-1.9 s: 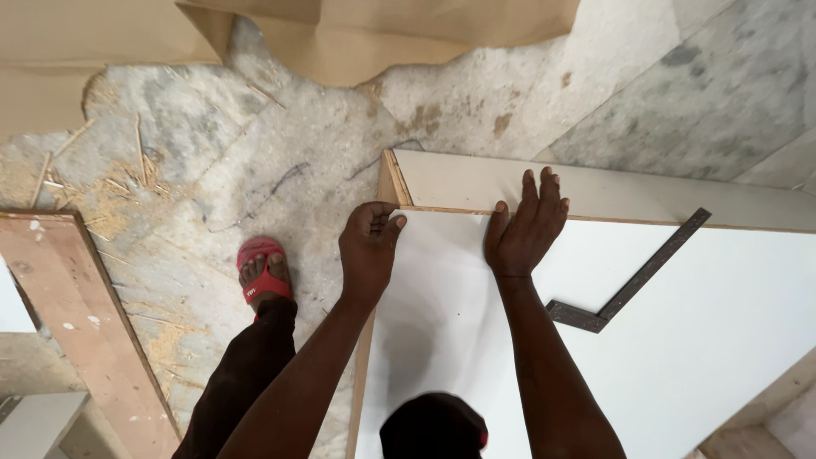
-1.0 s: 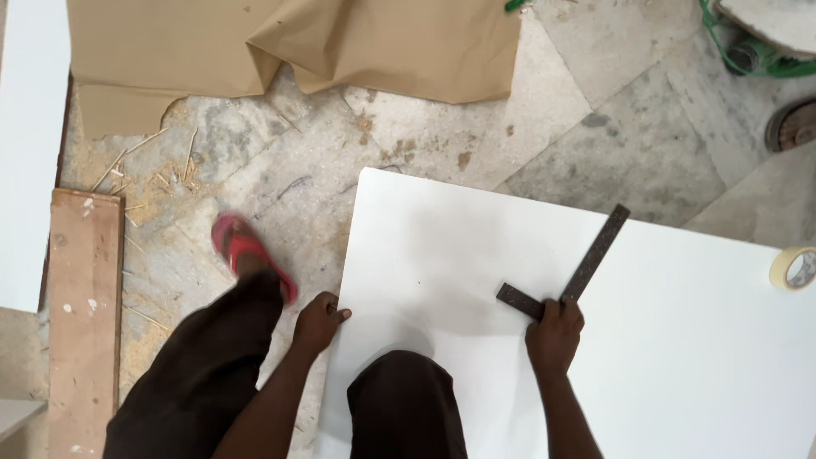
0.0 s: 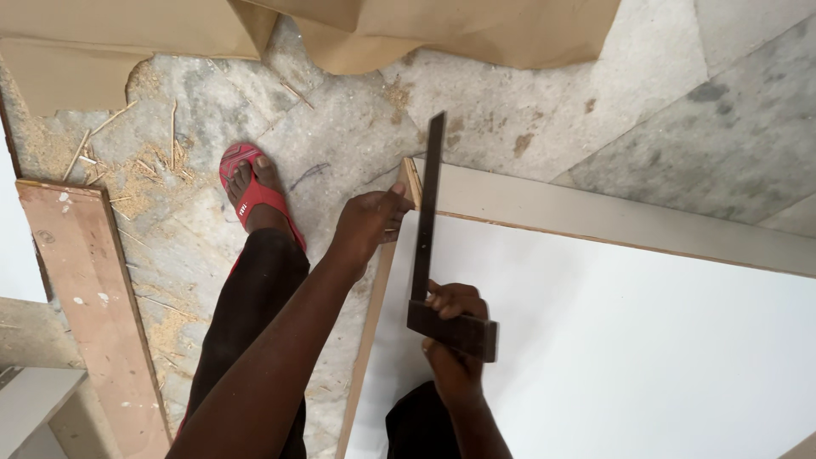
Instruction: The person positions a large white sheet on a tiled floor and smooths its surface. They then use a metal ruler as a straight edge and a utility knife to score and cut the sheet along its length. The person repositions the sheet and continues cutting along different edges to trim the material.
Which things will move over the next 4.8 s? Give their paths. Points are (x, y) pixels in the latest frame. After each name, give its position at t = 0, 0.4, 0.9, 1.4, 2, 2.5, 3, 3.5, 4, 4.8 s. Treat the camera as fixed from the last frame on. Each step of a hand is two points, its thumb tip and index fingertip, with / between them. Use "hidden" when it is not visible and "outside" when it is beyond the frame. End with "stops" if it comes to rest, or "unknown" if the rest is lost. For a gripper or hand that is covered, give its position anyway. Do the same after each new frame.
metal try square: (423, 255) (408, 234) (412, 230) (410, 231) (402, 241) (401, 276) (398, 278) (391, 311) (380, 352) (364, 399)
thin laminate strip: hidden hidden hidden hidden hidden hidden hidden (393, 240) (387, 255) (375, 300)
left hand: (404, 192)/(412, 210) (423, 191)/(404, 223) (426, 193)/(405, 223) (427, 192)/(404, 226) (422, 197)/(403, 213) (414, 228)/(408, 239) (411, 230)/(405, 234) (404, 262)/(401, 258) (396, 293)/(394, 279) (382, 357)/(379, 329)
right hand: (430, 340)/(444, 311) (388, 307)/(396, 298) (383, 306)/(393, 301) (394, 289)/(392, 298) (385, 286)/(386, 292) (379, 325)/(381, 324) (381, 313)/(379, 322) (376, 354)/(376, 358) (371, 378)/(370, 380) (355, 414)/(355, 417)

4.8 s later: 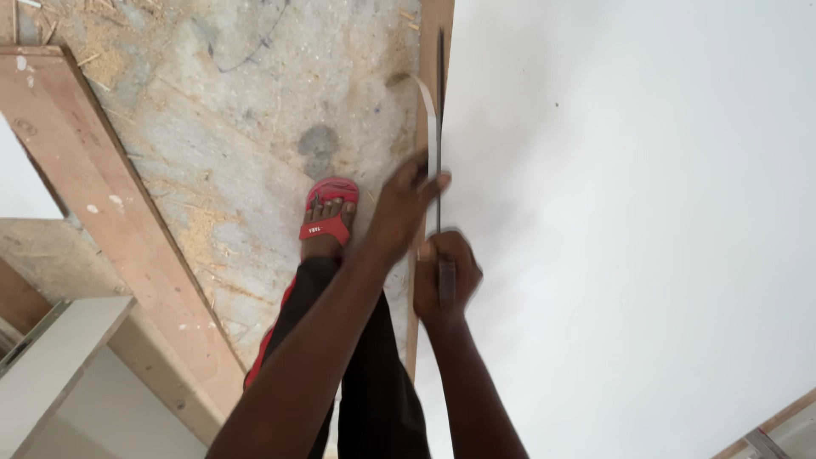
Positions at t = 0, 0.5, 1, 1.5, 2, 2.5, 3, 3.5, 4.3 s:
metal try square: (439, 204) (438, 260) (434, 296) (436, 315) (440, 295) (440, 316) (444, 337) (436, 335) (438, 349)
thin laminate strip: (427, 99) (426, 128) (428, 169) (428, 170) (430, 157) (428, 171) (428, 185) (399, 185) (333, 192)
left hand: (451, 170)/(439, 153) (446, 233)/(436, 201) (442, 273)/(443, 238) (439, 290)/(438, 253) (441, 273)/(442, 247) (443, 289)/(442, 258) (438, 307)/(437, 272) (421, 238)/(416, 227) (412, 265)/(427, 256)
right hand: (430, 238)/(430, 245) (423, 288)/(424, 294) (417, 326)/(421, 333) (414, 346)/(421, 356) (422, 328)/(428, 337) (426, 341)/(430, 350) (426, 375)/(434, 384) (422, 377)/(433, 390) (426, 382)/(433, 388)

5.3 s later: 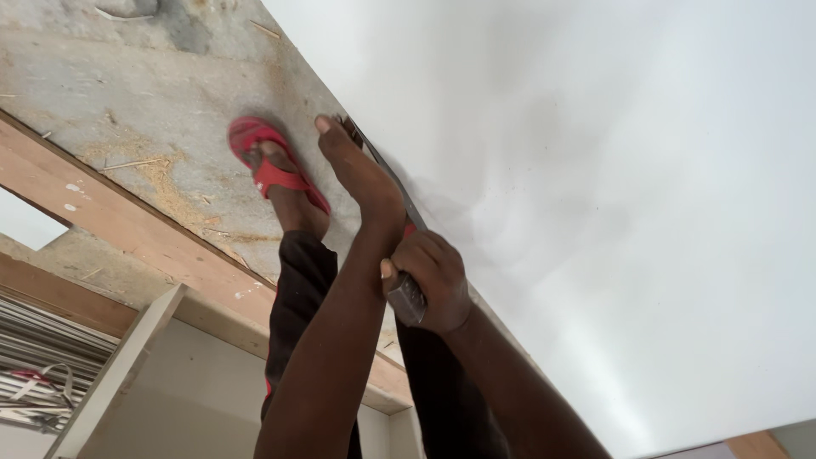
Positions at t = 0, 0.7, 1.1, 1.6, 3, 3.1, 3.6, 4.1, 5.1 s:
metal try square: (413, 214) (442, 246) (462, 265) (477, 285) (534, 346) (529, 346) (549, 381) (550, 377) (559, 386)
long thin laminate strip: hidden (256, 18) (335, 158) (337, 186) (314, 189) (304, 201) (316, 209) (316, 217) (318, 284)
left hand: (328, 127)/(346, 118) (360, 160)/(376, 148) (382, 187)/(392, 167) (417, 212)/(424, 188) (487, 303)/(473, 270) (487, 297)/(468, 270) (522, 338)/(490, 298) (519, 343)/(489, 299) (528, 358)/(503, 326)
right hand: (383, 257)/(398, 265) (414, 287)/(428, 295) (434, 304)/(447, 312) (458, 319)/(472, 325) (515, 385)/(526, 389) (510, 378)/(522, 382) (533, 419)/(544, 421) (536, 409)/(546, 413) (551, 424)/(561, 427)

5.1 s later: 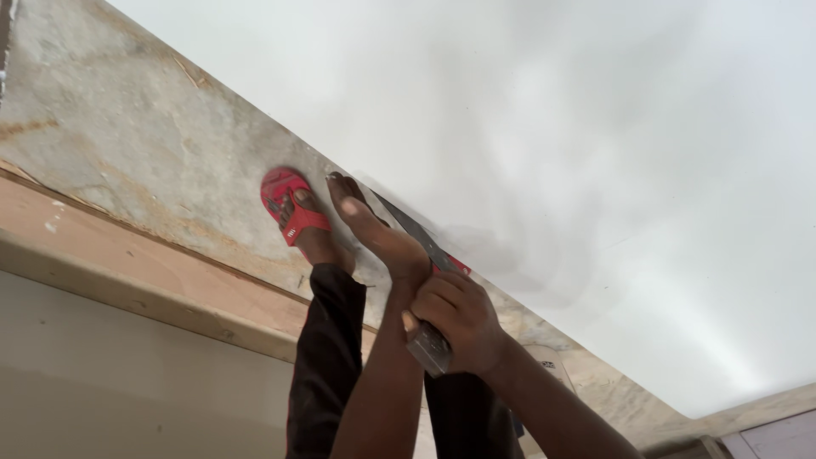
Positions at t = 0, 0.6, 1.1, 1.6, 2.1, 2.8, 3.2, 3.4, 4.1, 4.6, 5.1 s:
metal try square: (425, 242) (473, 273) (426, 318) (398, 325) (464, 345) (502, 331) (519, 354) (522, 351) (522, 324) (510, 324) (515, 317)
left hand: (345, 197)/(334, 173) (402, 215)/(388, 188) (382, 276)/(381, 240) (375, 279)/(388, 231) (388, 254)/(387, 190) (422, 260)/(428, 196) (442, 269)/(424, 212) (433, 270)/(431, 208) (428, 251)/(431, 200) (417, 240)/(402, 201) (422, 240)/(421, 194)
right hand: (403, 308)/(418, 308) (444, 316)/(460, 317) (431, 395)/(447, 394) (388, 408)/(407, 395) (458, 412)/(483, 411) (499, 394)/(522, 401) (512, 409)/(531, 415) (508, 407)/(532, 413) (518, 401)/(542, 405) (500, 408)/(521, 404) (510, 398)/(529, 397)

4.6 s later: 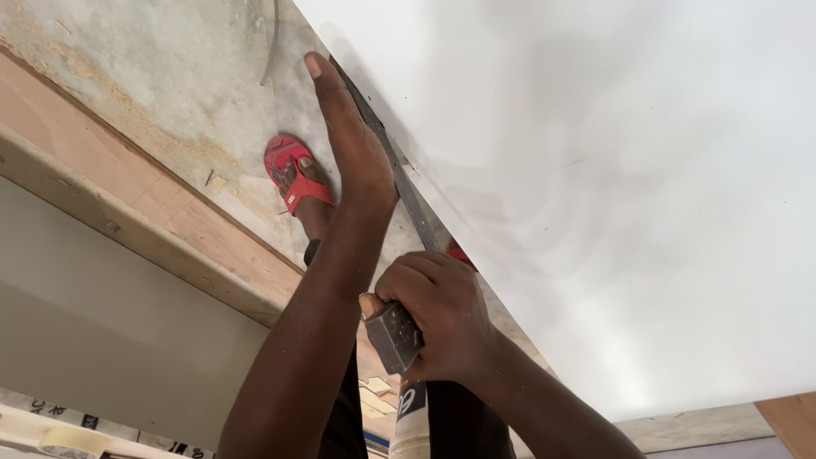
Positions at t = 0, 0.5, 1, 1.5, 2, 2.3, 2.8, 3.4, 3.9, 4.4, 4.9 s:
metal try square: (416, 214) (422, 207) (430, 224) (445, 225) (460, 244) (467, 253) (477, 276) (500, 297) (503, 323) (515, 357) (523, 342)
left hand: (322, 80)/(327, 54) (328, 78)/(349, 44) (342, 97)/(354, 74) (363, 113)/(377, 92) (387, 139)/(405, 126) (404, 167)/(407, 147) (428, 191)/(422, 159) (463, 240)/(448, 193) (464, 266)/(449, 226) (474, 277)/(466, 235) (471, 259)/(462, 222)
right hand: (371, 302)/(397, 297) (389, 296)/(412, 297) (398, 303)/(419, 303) (420, 304)/(440, 304) (432, 319)/(446, 312) (439, 332)/(454, 329) (446, 338)/(461, 333) (463, 363)/(481, 363) (469, 378)/(481, 375) (486, 417)/(502, 420) (501, 404)/(514, 402)

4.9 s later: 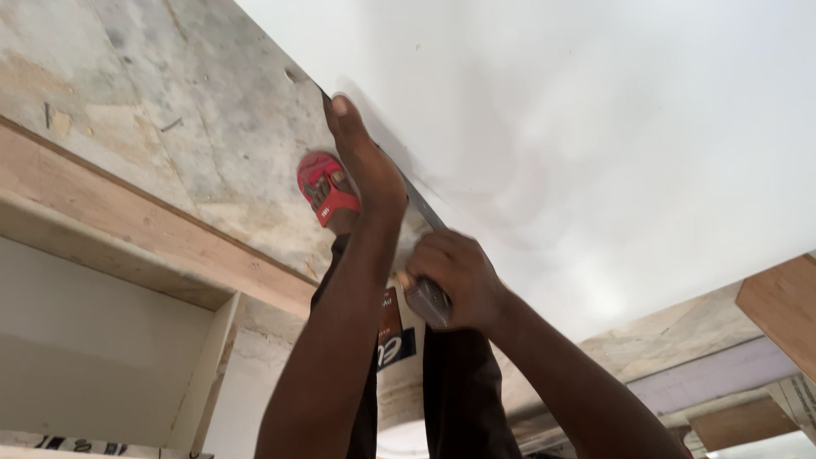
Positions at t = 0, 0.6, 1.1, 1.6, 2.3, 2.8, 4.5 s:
metal try square: (425, 210) (445, 225) (454, 241) (457, 235) (479, 251) (495, 264) hidden
left hand: (339, 110)/(342, 86) (368, 126)/(364, 103) (377, 145)/(385, 126) (386, 153)/(395, 133) (420, 179)/(417, 164) (445, 195)/(427, 179) outside
right hand: (401, 287)/(414, 278) (424, 291)/(436, 287) (434, 302)/(448, 299) (437, 302)/(450, 298) (461, 317)/(473, 311) (472, 314)/(485, 311) unknown

